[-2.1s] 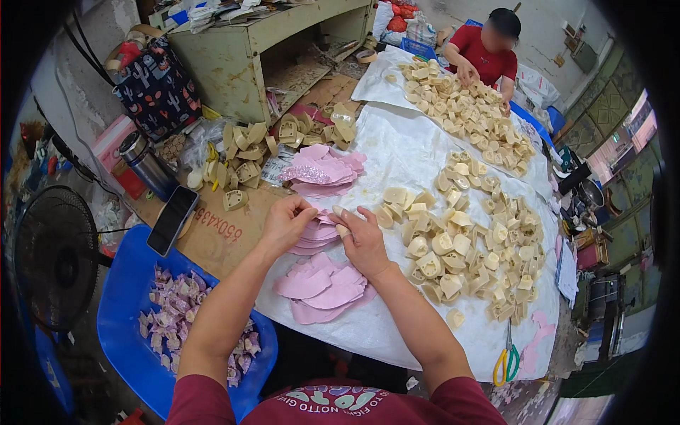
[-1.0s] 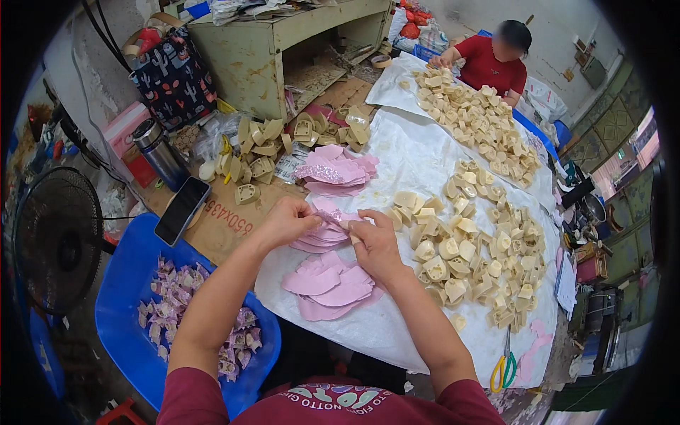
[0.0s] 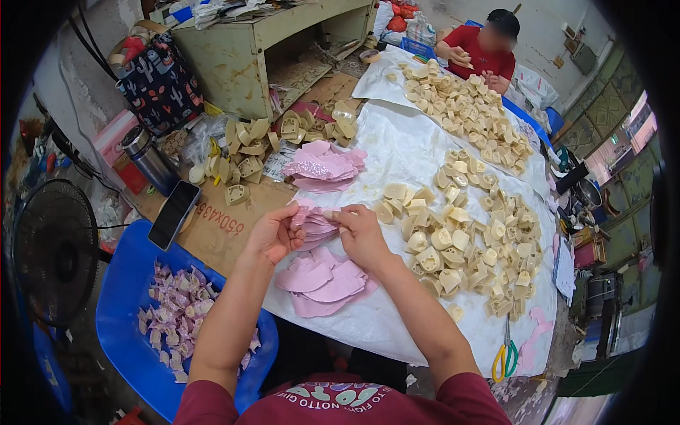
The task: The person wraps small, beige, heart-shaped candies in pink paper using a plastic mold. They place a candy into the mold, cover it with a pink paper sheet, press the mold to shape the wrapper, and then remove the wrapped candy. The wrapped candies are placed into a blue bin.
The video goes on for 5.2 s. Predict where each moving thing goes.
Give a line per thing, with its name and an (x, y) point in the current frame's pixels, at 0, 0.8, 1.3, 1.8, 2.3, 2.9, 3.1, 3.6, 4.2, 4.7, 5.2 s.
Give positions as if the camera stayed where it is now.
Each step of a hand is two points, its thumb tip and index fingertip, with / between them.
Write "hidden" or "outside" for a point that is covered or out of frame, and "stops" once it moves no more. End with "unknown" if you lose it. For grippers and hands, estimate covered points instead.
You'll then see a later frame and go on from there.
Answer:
pink glitter wrapper sheet: (310, 215) (318, 221) (331, 220) (388, 191) (406, 220) (374, 316) (379, 357) (362, 360) (358, 339) (363, 317) (364, 332)
beige plastic molded piece: (455, 312) (455, 312) (455, 312) (455, 312) (455, 312) (455, 312) (455, 312) (455, 312) (452, 310) (354, 369) (413, 320)
left hand: (296, 203)/(296, 214) (306, 211)/(309, 219) (310, 227)/(315, 207) (311, 236)/(316, 218) (306, 227)/(309, 209) (368, 320)/(375, 305) (357, 327)/(364, 320) (356, 348)/(365, 349) (346, 328)/(356, 326) (348, 311)/(363, 305) (355, 325)/(378, 318)
right hand: (346, 229)/(330, 214) (331, 225)/(325, 202) (328, 219)/(323, 210) (381, 190)/(380, 180) (394, 227)/(392, 217) (370, 328)/(369, 296) (376, 355)/(373, 322) (377, 371)/(378, 330) (457, 317)/(468, 298) (343, 379)/(356, 356) (413, 324)/(401, 311)

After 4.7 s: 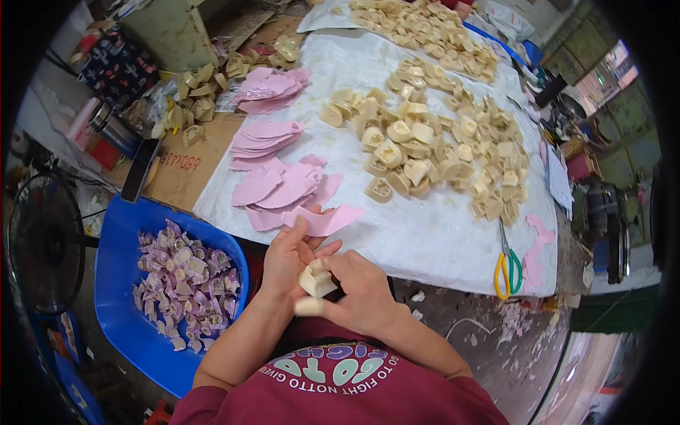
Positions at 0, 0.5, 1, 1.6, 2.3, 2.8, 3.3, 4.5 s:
pink glitter wrapper sheet: (322, 221) (320, 231) (317, 226) (317, 232) (313, 230) (326, 235) (326, 249) (331, 258)
beige plastic molded piece: (317, 279) (369, 205) (377, 206) (332, 254) (339, 244) stops
left hand: (302, 214)/(321, 209) (306, 222)/(335, 216) (308, 217)/(324, 209) (300, 229)/(328, 211) (315, 230)/(337, 216) (317, 228)/(332, 229) (325, 241)/(336, 231) (329, 237)/(331, 230)
right hand: (309, 295)/(317, 263) (370, 211)/(356, 201) (380, 210)/(368, 195) (343, 266)/(349, 242) (349, 257)/(354, 238) (355, 257)/(353, 235) (360, 254)/(360, 241) (344, 250)/(353, 239)

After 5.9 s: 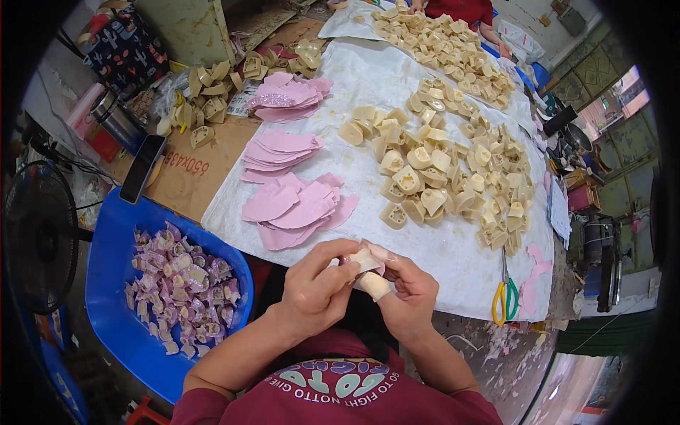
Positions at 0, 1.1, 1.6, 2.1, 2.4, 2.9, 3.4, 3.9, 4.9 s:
pink glitter wrapper sheet: (367, 270) (357, 281) (349, 279) (343, 266) (343, 247) (345, 269) (351, 266) (354, 264) (361, 287)
beige plastic molded piece: (365, 261) (359, 271) (351, 265) (349, 270) (352, 245) (342, 261) (347, 264) (360, 269) (361, 287)
left hand: (348, 272)/(353, 267) (356, 271)/(350, 259) (348, 265)/(344, 257) (349, 266)/(344, 256) (325, 232)/(354, 227) (329, 244)/(339, 214) (332, 256)/(340, 212) (345, 270)/(356, 219) (346, 297)/(356, 269)
right hand: (366, 280)/(370, 248) (381, 270)/(359, 256) (366, 265)/(361, 254) (363, 263)/(357, 255) (368, 257)/(368, 248) (355, 262)/(335, 238) (343, 284)/(341, 237) (355, 291)/(351, 249) (378, 277)/(368, 266)

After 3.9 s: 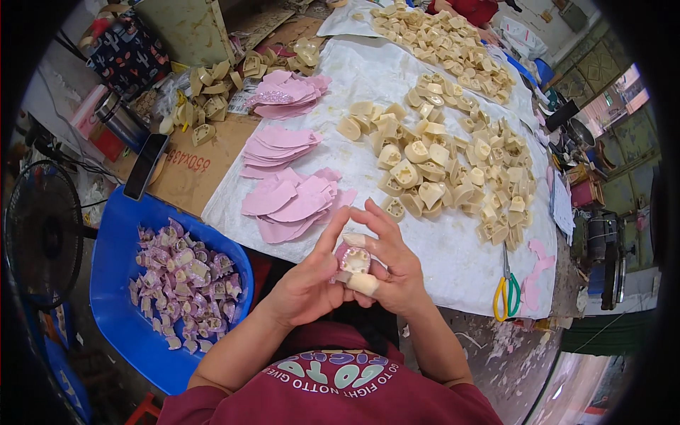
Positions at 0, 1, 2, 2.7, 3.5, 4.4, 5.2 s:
pink glitter wrapper sheet: (348, 256) (357, 279) (356, 239) (357, 233) (217, 255) hidden hidden
beige plastic molded piece: (355, 260) (357, 279) (357, 242) (358, 239) (217, 257) hidden hidden
pink glitter wrapper sheet: hidden hidden hidden (301, 201) (301, 201) (311, 177) (381, 156)
left hand: (338, 260)/(351, 211) (342, 289)/(351, 261) (365, 253)/(346, 235) (345, 245)/(344, 206) (230, 244)/(235, 245) (303, 242)/(299, 226) (320, 244)/(318, 222)
right hand: (350, 282)/(346, 240) (373, 269)/(364, 259) (374, 232)/(362, 216) (367, 246)/(351, 251) (332, 266)/(320, 279) (313, 154)/(304, 148) (388, 140)/(381, 138)

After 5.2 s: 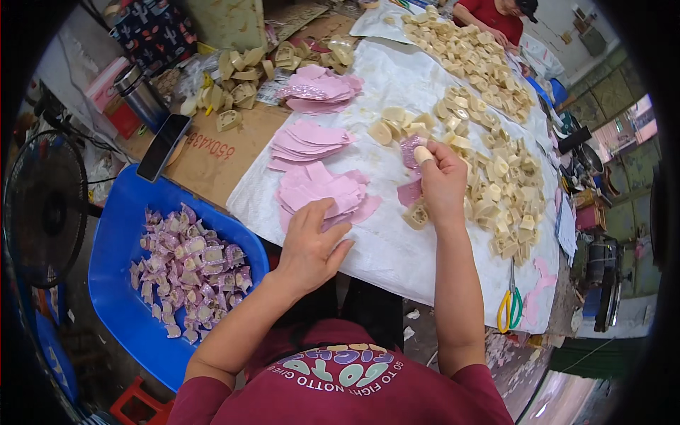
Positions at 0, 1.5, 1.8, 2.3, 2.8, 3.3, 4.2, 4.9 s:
pink glitter wrapper sheet: (412, 165) (434, 144) (441, 175) (331, 229) (330, 224) (366, 214) (359, 244) (359, 246)
beige plastic molded piece: (416, 216) (416, 216) (416, 216) (416, 216) (412, 226) (367, 261) (378, 270) (384, 268)
left hand: (345, 245)/(346, 223) (314, 209)/(317, 196) (289, 196)/(287, 191) (344, 232)/(365, 220) (332, 218)/(344, 208) (360, 210)/(371, 201) (350, 240)/(378, 221) (358, 242)/(383, 224)
right hand: (421, 150)/(414, 147) (441, 151)/(438, 142) (450, 179)/(444, 170) (373, 251)/(368, 233) (422, 231)/(419, 217) (361, 278)/(374, 251) (377, 276)/(394, 259) (383, 274)/(400, 258)

